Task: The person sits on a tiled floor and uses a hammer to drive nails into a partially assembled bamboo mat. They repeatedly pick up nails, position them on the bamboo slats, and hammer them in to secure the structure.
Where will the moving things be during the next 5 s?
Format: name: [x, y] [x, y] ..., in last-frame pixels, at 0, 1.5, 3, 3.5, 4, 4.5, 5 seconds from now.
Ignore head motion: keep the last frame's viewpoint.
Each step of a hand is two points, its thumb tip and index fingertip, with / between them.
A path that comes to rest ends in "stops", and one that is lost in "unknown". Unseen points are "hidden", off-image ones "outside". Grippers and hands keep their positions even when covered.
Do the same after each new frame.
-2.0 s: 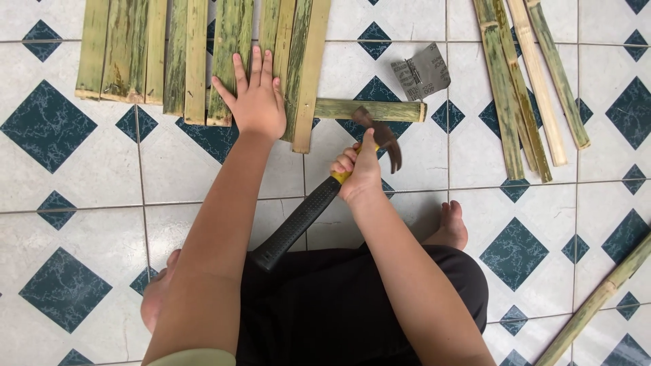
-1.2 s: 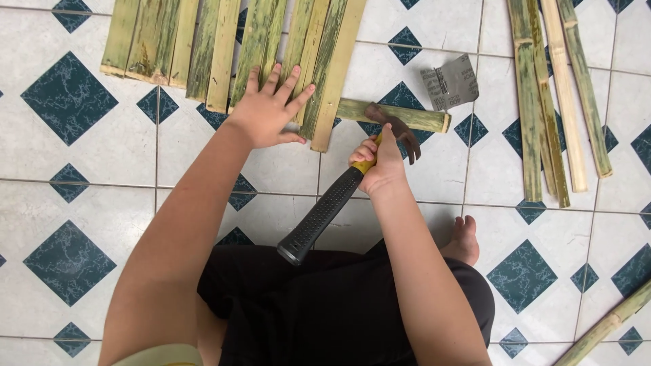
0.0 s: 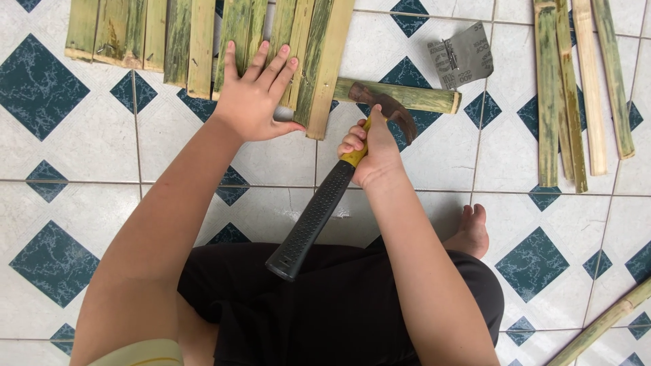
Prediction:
claw hammer with yellow and black handle: [346, 167] [364, 151] stops
partly assembled bamboo slat mat: [209, 43] [209, 43] [209, 43] [209, 43] [209, 43] [242, 69] [224, 87]
left hand: [300, 125]/[293, 59] [286, 86]/[289, 84] [269, 30]/[246, 3] [271, 35]/[261, 8] [268, 37]/[261, 14] [233, 70]/[237, 54] [182, 142]/[206, 123]
right hand: [381, 104]/[368, 122] [326, 134]/[346, 146] [299, 137]/[340, 113] [311, 130]/[341, 111] [310, 130]/[340, 112] [331, 117]/[337, 112] [324, 109]/[327, 105]

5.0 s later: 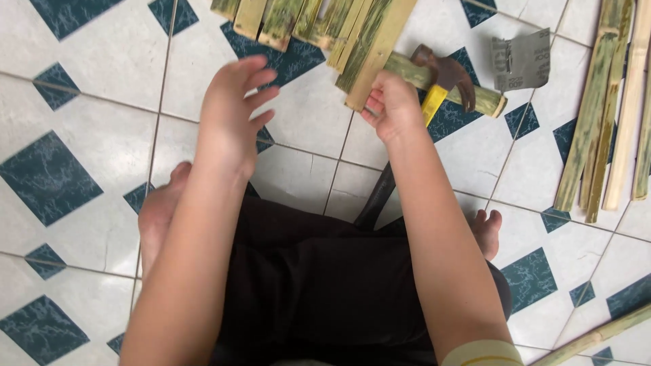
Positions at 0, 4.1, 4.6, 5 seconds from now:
partly assembled bamboo slat mat: [305, 18] [464, 47] [450, 50] [436, 36]
right hand: [373, 83]/[374, 80] [447, 54]/[416, 35] [431, 64]/[414, 42] [430, 70]/[407, 51]

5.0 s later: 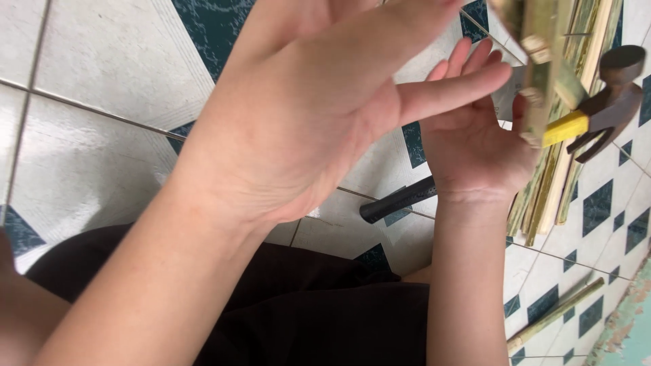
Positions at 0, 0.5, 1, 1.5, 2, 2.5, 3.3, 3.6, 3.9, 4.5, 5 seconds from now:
claw hammer with yellow and black handle: [544, 136] [544, 136] [544, 136] [544, 136] [544, 136] [544, 136] [544, 136] [544, 136] [544, 136] [539, 183] outside
partly assembled bamboo slat mat: [544, 41] outside outside outside outside outside hidden hidden hidden hidden hidden
grey sandpaper piece holding nails: [509, 94] [509, 94] [509, 94] [509, 94] [509, 94] [509, 94] [548, 82] [593, 72] outside stops
right hand: [524, 90]/[491, 52] [565, 70]/[550, 53] outside [377, 109]/[385, 72] [373, 129]/[372, 102] [528, 99]/[508, 104] [504, 129]/[505, 139] [552, 111]/[550, 117] [571, 96]/[565, 100] [441, 142]/[439, 140] [482, 174]/[444, 181]

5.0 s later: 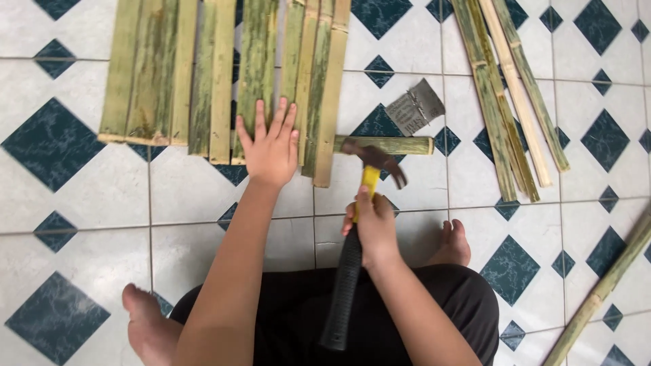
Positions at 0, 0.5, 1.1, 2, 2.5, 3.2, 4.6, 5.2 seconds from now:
claw hammer with yellow and black handle: [359, 222] [327, 223] [320, 216] [336, 211] [328, 206] [344, 205] [333, 203] [335, 197]
left hand: [293, 132]/[293, 106] [291, 130]/[285, 103] [286, 129]/[278, 104] [283, 126]/[276, 102] [284, 127]/[272, 102] [281, 126]/[270, 101] stops
right hand: [368, 188]/[357, 199] [353, 189]/[338, 196] [348, 180]/[335, 190] [359, 179]/[346, 187] [343, 172]/[335, 183] [357, 177]/[348, 186] [339, 172]/[331, 185] [340, 170]/[332, 182]

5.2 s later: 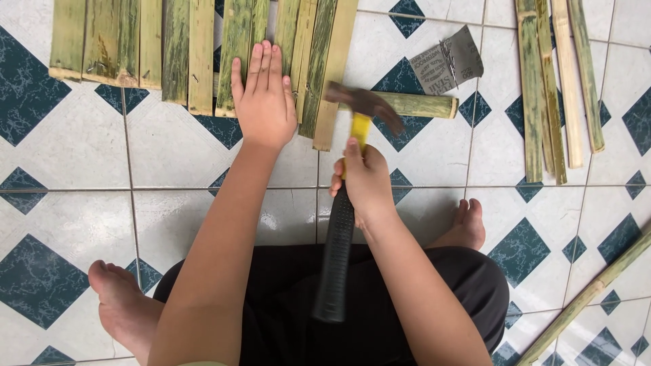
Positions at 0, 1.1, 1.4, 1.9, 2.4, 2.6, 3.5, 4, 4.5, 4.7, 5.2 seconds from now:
claw hammer with yellow and black handle: [349, 183] [372, 170] [376, 171] [428, 140] [429, 145] [427, 152] [413, 158] [414, 159] [408, 159] [407, 162] [421, 167]
left hand: [284, 77]/[273, 46] [282, 76]/[270, 44] [283, 76]/[271, 45] [283, 78]/[272, 45] [312, 170]/[308, 164] [314, 155]/[312, 153] [329, 148]/[311, 151] [322, 150]/[302, 149] [316, 149]/[300, 145] [319, 149]/[305, 143] [311, 137]/[303, 150]
right hand: [355, 139]/[344, 153] [374, 130]/[368, 141] [378, 131]/[371, 143] [447, 98]/[429, 107] [454, 104]/[436, 116] [450, 108]/[434, 120] [422, 109]/[410, 120] [422, 109]/[410, 120] [413, 113]/[403, 126] [408, 115]/[398, 127] [416, 135]/[409, 134]

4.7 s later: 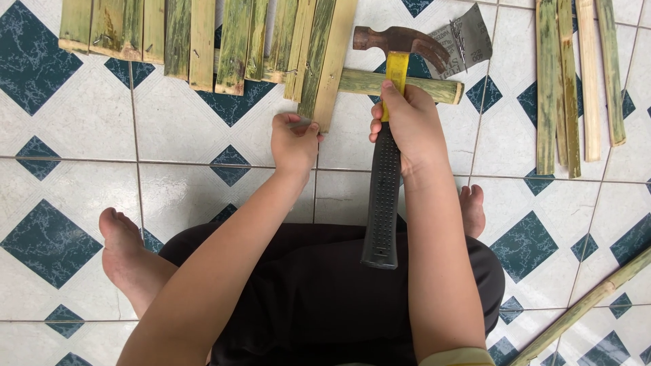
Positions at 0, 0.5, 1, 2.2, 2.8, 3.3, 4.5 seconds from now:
claw hammer with yellow and black handle: [390, 130] [400, 133] [437, 105] [374, 131] [379, 115] [374, 117] [365, 119]
left hand: [312, 125]/[300, 119] [302, 110]/[297, 124] [297, 98]/[290, 62] [287, 90]/[275, 56] [280, 86]/[267, 51] [281, 85]/[268, 49] [280, 89]/[265, 54]
right hand: [391, 82]/[382, 95] [394, 97]/[390, 100] [416, 112]/[428, 114] [343, 112]/[362, 110] [362, 115]/[370, 120] [360, 117]/[368, 123] [364, 121]/[362, 110]

